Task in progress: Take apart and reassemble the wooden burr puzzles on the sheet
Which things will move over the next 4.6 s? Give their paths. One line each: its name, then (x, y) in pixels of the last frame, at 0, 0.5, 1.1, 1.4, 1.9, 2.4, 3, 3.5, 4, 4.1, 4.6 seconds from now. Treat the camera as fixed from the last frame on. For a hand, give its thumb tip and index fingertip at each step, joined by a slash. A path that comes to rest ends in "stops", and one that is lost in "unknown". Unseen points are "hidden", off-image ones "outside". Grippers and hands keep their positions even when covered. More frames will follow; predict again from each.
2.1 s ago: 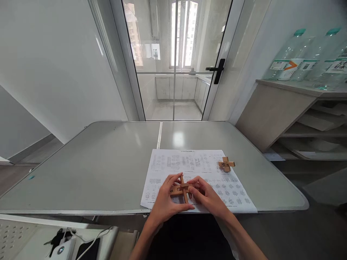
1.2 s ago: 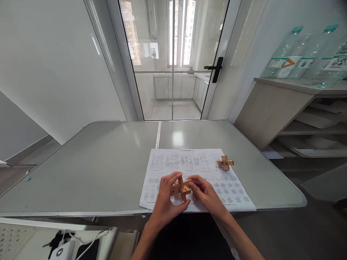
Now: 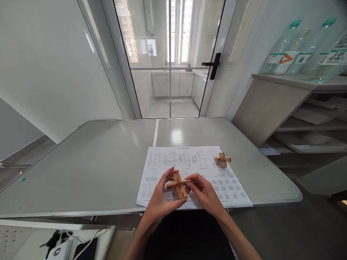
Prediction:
brown notched wooden slat: (178, 181) (179, 180) (178, 178) (179, 178) (184, 174) (183, 172) stops
brown slotted wooden slat: (179, 183) (179, 184) (177, 180) (178, 181) (173, 178) (170, 174) (174, 177) (179, 178) (183, 174) (182, 175) (187, 203)
brown C-notched wooden slat: (180, 188) (180, 188) (179, 186) (180, 187) (175, 183) (173, 179) (177, 182) (182, 190) (180, 189) (178, 189) (177, 201)
left hand: (184, 198)/(176, 168) (185, 200)/(178, 170) (184, 197)/(174, 168) (185, 200)/(175, 168) (180, 194)/(171, 166) (178, 186)/(167, 164) (182, 191)/(171, 166) (186, 204)/(176, 169) (174, 179)/(171, 175) (177, 179)/(179, 186) (188, 203)/(187, 219)
right hand: (188, 182)/(185, 182) (188, 182)/(185, 183) (188, 180)/(186, 175) (181, 194)/(182, 171) (185, 185)/(187, 173) (189, 177)/(186, 173) (191, 174)/(189, 169) (189, 178)/(188, 179) (194, 180)/(191, 179) (192, 183)/(190, 182) (191, 193)/(176, 196)

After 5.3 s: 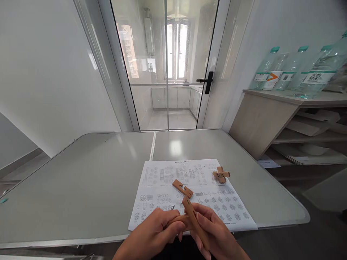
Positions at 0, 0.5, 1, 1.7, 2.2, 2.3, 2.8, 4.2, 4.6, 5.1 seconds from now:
brown notched wooden slat: (183, 188) (183, 188) (183, 188) (183, 188) (181, 193) (182, 193) (188, 192) (152, 171) stops
brown slotted wooden slat: (196, 223) (195, 226) (199, 189) (186, 183) (183, 185) (183, 185) (190, 188) (156, 166) stops
brown C-notched wooden slat: (180, 222) (179, 227) (168, 207) (179, 201) (180, 200) (180, 199) (186, 196) (148, 177) stops
left hand: (184, 223)/(181, 244) (185, 229)/(176, 246) (167, 208)/(161, 219) (176, 196)/(173, 204) (179, 198)/(175, 194) (180, 199)/(175, 194) (192, 197)/(190, 187) (163, 207)/(166, 202) (156, 202)/(157, 202) (158, 201)/(158, 201)
right hand: (195, 212)/(176, 210) (197, 221)/(176, 223) (200, 183)/(198, 188) (188, 180)/(186, 184) (186, 182)/(183, 184) (186, 182)/(183, 184) (195, 175)/(190, 177) (193, 178)/(192, 179) (194, 179)/(191, 180) (225, 177)/(227, 172)

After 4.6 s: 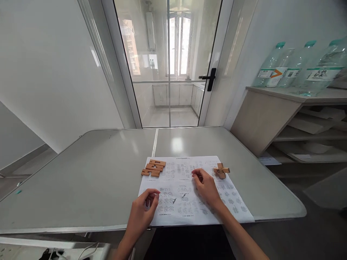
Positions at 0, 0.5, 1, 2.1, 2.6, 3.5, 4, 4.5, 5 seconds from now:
light wooden burr puzzle: (221, 171) (222, 171) (221, 171) (214, 171) (207, 172) (205, 172) (203, 178) (191, 186) (188, 186)
left hand: (158, 195)/(159, 195) (160, 194)/(160, 194) (160, 194)/(160, 194) (163, 193)/(162, 193) (163, 192)/(161, 191) (161, 191)/(159, 190) (165, 193)/(164, 191) (197, 190)/(193, 180) (185, 186)/(186, 177)
right hand: (194, 174)/(192, 175) (224, 172)/(227, 167) (223, 169)/(223, 171) (217, 172)/(215, 171) (213, 171)/(209, 172) (212, 171)/(208, 172) (209, 176)/(205, 177) (201, 182)/(197, 187) (193, 192)/(190, 196)

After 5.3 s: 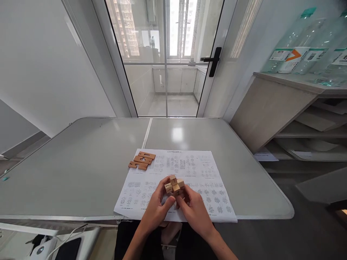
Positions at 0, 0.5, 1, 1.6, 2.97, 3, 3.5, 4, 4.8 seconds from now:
light wooden burr puzzle: (175, 186) (176, 191) (176, 194) (182, 194) (179, 185) (179, 185) (179, 185) (174, 200) (166, 176)
light notched wooden block: hidden hidden hidden (181, 194) (161, 182) (159, 179) stops
left hand: (174, 193)/(173, 176) (180, 198)/(176, 179) (180, 205)/(177, 184) (184, 206)/(183, 180) (164, 184)/(164, 170) (166, 185)/(167, 171) (183, 185)/(183, 192) (174, 181)/(175, 194) (153, 176)/(150, 178)
right hand: (173, 193)/(173, 197) (184, 189)/(181, 192) (183, 191)/(183, 200) (186, 185)/(191, 199) (188, 181)/(190, 195) (187, 182)/(190, 195) (186, 183)/(187, 196) (180, 200)/(179, 206) (170, 181)/(168, 176)

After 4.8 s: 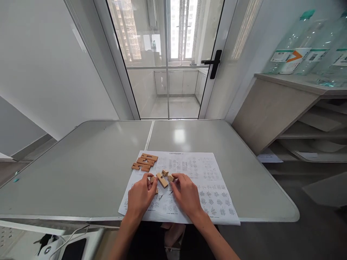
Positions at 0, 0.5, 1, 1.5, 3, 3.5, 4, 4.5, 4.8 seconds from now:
light wooden burr puzzle: (169, 178) (164, 183) (139, 182) (135, 178) stops
light notched wooden block: (162, 180) (162, 184) (138, 184) (135, 179) stops
left hand: (156, 177)/(153, 179) (169, 188)/(164, 173) (144, 181)/(136, 173) (133, 177)/(126, 175) (134, 192)/(125, 198) stops
right hand: (173, 182)/(171, 177) (192, 189)/(189, 184) (194, 188)/(191, 188) (194, 188)/(191, 189) stops

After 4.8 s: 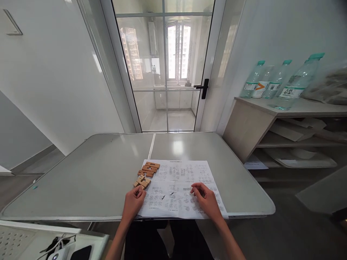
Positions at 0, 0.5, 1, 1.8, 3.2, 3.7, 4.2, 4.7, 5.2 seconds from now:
brown notched wooden slat: (149, 169) (149, 169) (149, 169) (149, 169) (149, 169) (149, 168) (157, 170) (178, 178) (184, 182)
brown slotted wooden slat: (153, 165) (153, 165) (153, 165) (153, 165) (153, 165) (153, 165) (162, 167) (185, 177) (189, 180)
brown C-notched wooden slat: (146, 173) (146, 173) (146, 173) (146, 173) (146, 173) (144, 172) (152, 172) (171, 177) hidden
left hand: (143, 193)/(136, 198) (143, 192)/(136, 197) (143, 192)/(137, 197) (144, 191)/(137, 197) (172, 178)/(164, 167) (171, 171)/(161, 163) (178, 176)/(171, 166) (197, 200)/(195, 183) (190, 195)/(188, 175)

